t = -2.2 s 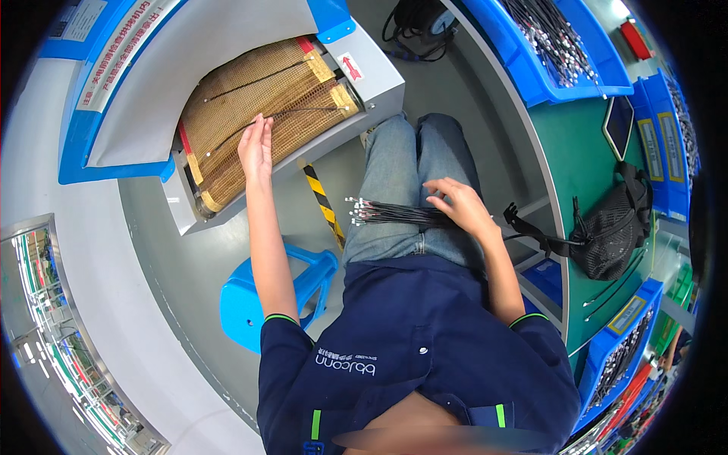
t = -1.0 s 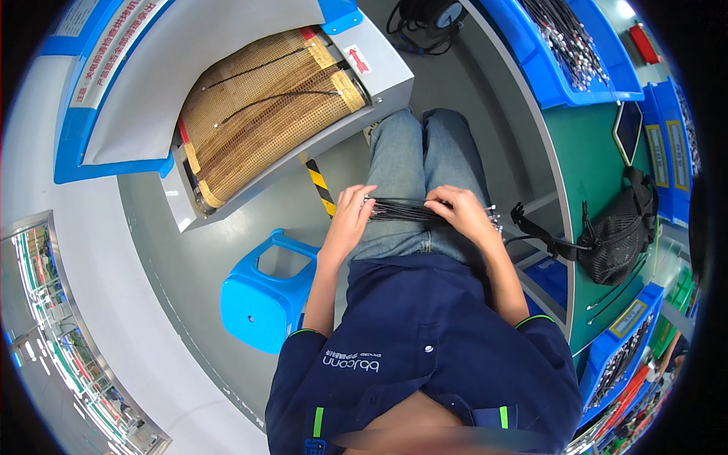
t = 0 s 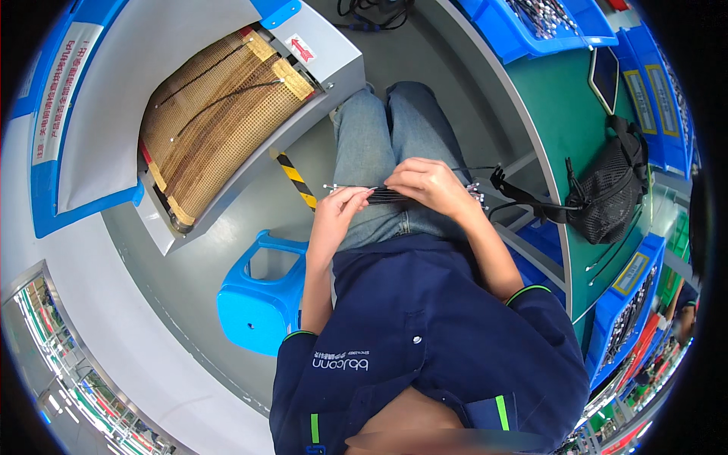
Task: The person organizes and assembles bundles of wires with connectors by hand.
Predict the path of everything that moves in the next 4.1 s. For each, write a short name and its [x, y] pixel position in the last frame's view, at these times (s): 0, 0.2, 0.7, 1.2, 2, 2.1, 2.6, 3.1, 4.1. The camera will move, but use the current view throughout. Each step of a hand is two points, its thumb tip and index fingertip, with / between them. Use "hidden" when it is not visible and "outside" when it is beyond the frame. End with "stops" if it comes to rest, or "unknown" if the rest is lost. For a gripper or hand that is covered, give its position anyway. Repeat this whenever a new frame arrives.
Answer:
black cable with white connectors: [416, 179] [420, 177] [417, 185] [415, 186] [408, 167] [405, 165] [378, 174] [348, 171] [304, 163]
left hand: [366, 195]/[369, 190] [373, 197]/[374, 194] [377, 195]/[374, 187] [377, 194]/[376, 189] [350, 187]/[346, 180] [342, 183]/[332, 170] [348, 179]/[347, 171] [314, 182]/[314, 176] [259, 180]/[259, 172]
right hand: [394, 190]/[393, 182] [393, 193]/[393, 186] [393, 191]/[394, 184] [401, 190]/[400, 184] [417, 169]/[413, 161] [414, 168]/[410, 160] [385, 176]/[385, 168] [414, 159]/[415, 153] [401, 156]/[400, 141]

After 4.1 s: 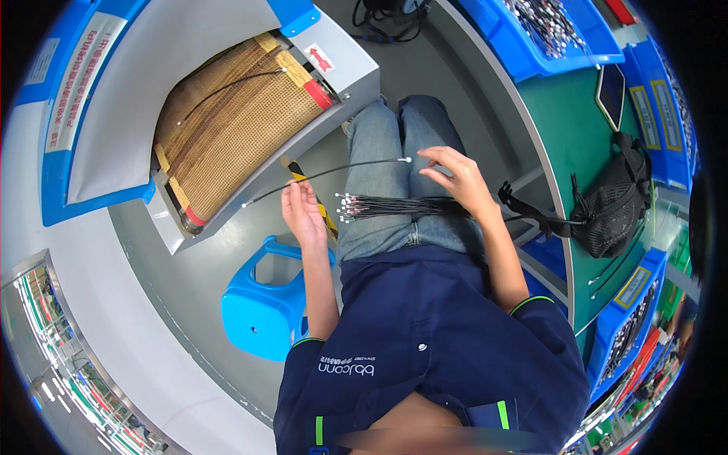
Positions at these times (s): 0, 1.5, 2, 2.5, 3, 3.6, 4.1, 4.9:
black cable with white connectors: [323, 172] [259, 114] stops
black cable with white connectors: hidden hidden [425, 189] [430, 196] [431, 198] [433, 203] [430, 203] [421, 188]
left hand: [290, 186]/[290, 179] [324, 188]/[323, 175] [348, 204]/[350, 199] [379, 216]/[384, 209] [406, 208]/[405, 199] [408, 211]/[405, 205] [407, 211]/[408, 204] [376, 200]/[376, 196]
right hand: [424, 171]/[423, 158] [402, 202]/[405, 198] [437, 191]/[435, 182] [437, 201]/[433, 192] [422, 205]/[422, 198] [422, 208]/[421, 201] [420, 210]/[420, 202] [437, 191]/[431, 183]

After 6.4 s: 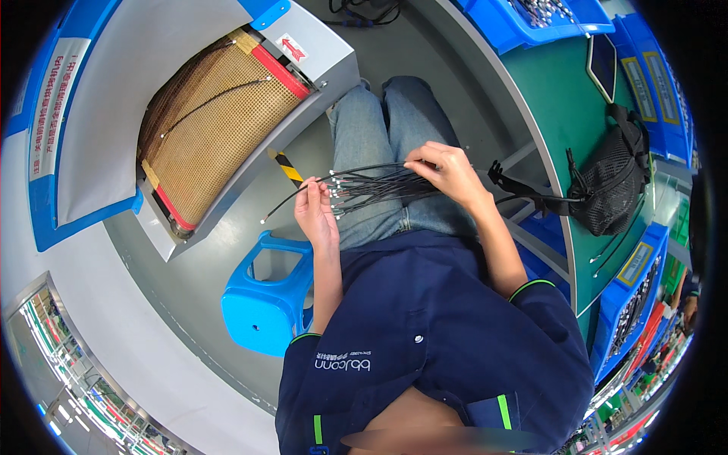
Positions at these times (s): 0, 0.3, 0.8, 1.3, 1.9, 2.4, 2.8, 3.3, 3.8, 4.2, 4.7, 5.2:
black cable with white connectors: [344, 172] [340, 173] [302, 163] [214, 120] [214, 99] stops
bundle of black cables: [400, 184] [400, 184] [400, 184] [382, 192] [381, 191] [392, 184] [396, 179] [405, 182] stops
right hand: [410, 164]/[411, 159] [409, 172]/[411, 166] [389, 166]/[388, 150] [381, 186]/[383, 177] [362, 211]/[359, 199] [384, 182]/[384, 176] [384, 178]/[384, 172] [397, 180]/[394, 172] [404, 184]/[403, 179] [403, 187]/[403, 179] [412, 182]/[412, 176] [448, 168]/[443, 158]

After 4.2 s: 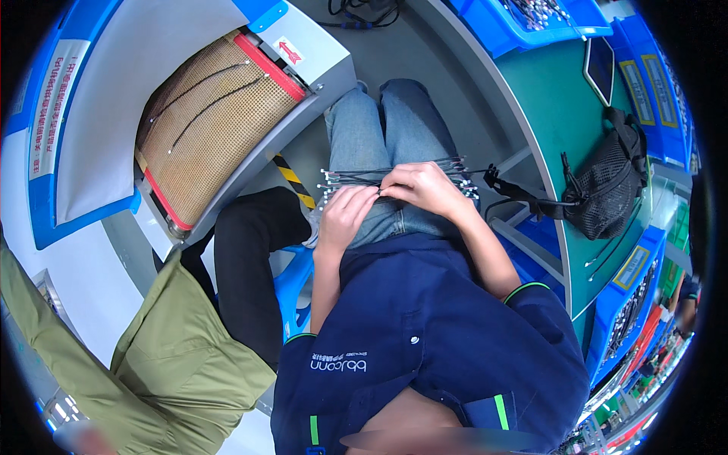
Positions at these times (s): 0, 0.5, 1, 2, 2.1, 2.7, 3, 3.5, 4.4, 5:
black cable with white connectors: [407, 184] [405, 183] [411, 171] [375, 172] [375, 172] [363, 175] [358, 177] [334, 164] [230, 100] [230, 100]
left hand: [373, 197]/[372, 187] [368, 196]/[367, 189] [351, 195]/[349, 191] [314, 201]/[312, 197] [314, 201]/[311, 197] [302, 208]/[299, 205] [296, 209]/[292, 206] [253, 191]/[249, 187] [151, 153]/[145, 148] [334, 179]/[333, 164]
right hand: [386, 192]/[387, 185] [396, 188]/[396, 182] [432, 173]/[428, 163] [457, 154]/[458, 149] [457, 154]/[458, 150] [449, 161]/[450, 157] [443, 165]/[445, 161] [407, 149]/[408, 144] [292, 96]/[289, 86] [415, 169]/[414, 163]

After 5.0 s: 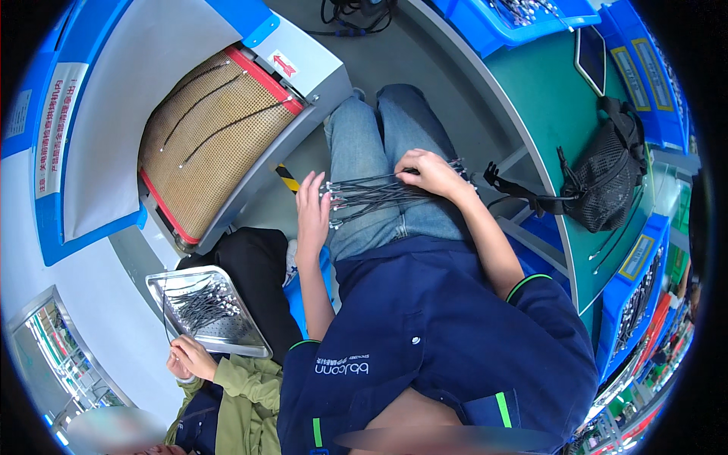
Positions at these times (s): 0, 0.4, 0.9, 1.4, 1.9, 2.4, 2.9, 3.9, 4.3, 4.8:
black cable with white connectors: hidden [410, 176] [408, 183] [404, 185] [403, 182] [399, 174] [382, 177] [361, 181] [356, 183] [348, 186]
left hand: [325, 190]/[324, 176] [361, 199]/[362, 192] [370, 199]/[372, 195] [376, 197]/[372, 190] [370, 195]/[371, 190] [337, 201]/[336, 196] [329, 203]/[327, 199] [303, 214]/[300, 211] [299, 214]/[297, 210] [285, 214]/[282, 210]
right hand: [401, 176]/[400, 170] [393, 188]/[387, 182] [387, 196]/[382, 189] [385, 193]/[384, 187] [393, 189]/[390, 184] [434, 165]/[433, 160] [426, 166]/[424, 160] [435, 157]/[435, 152] [431, 161]/[433, 157] [418, 163]/[420, 159]

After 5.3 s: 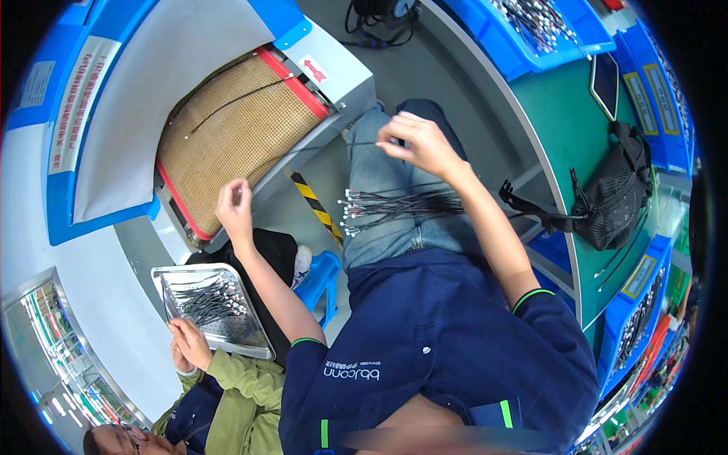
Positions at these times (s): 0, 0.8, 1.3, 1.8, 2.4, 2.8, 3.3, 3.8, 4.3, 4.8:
black cable with white connectors: [307, 149] [274, 115] stops
black cable with white connectors: hidden hidden [436, 180] [449, 183] [466, 179] [460, 187] [462, 188] [459, 187] [454, 171] [456, 175]
left hand: [244, 183]/[241, 181] [258, 173]/[246, 163] [220, 135]/[221, 133] [334, 177]/[341, 173] [426, 205]/[426, 201] [430, 202]/[429, 196] [429, 200]/[429, 194] [424, 200]/[426, 197] [388, 201]/[387, 197] [383, 202]/[383, 198]
right hand: [381, 144]/[385, 139] [378, 143]/[379, 137] [447, 183]/[444, 176] [467, 181]/[465, 175] [441, 202]/[440, 196] [443, 199]/[440, 192] [442, 198]/[441, 192] [444, 195]/[443, 191] [473, 171]/[472, 164] [474, 174]/[473, 167]

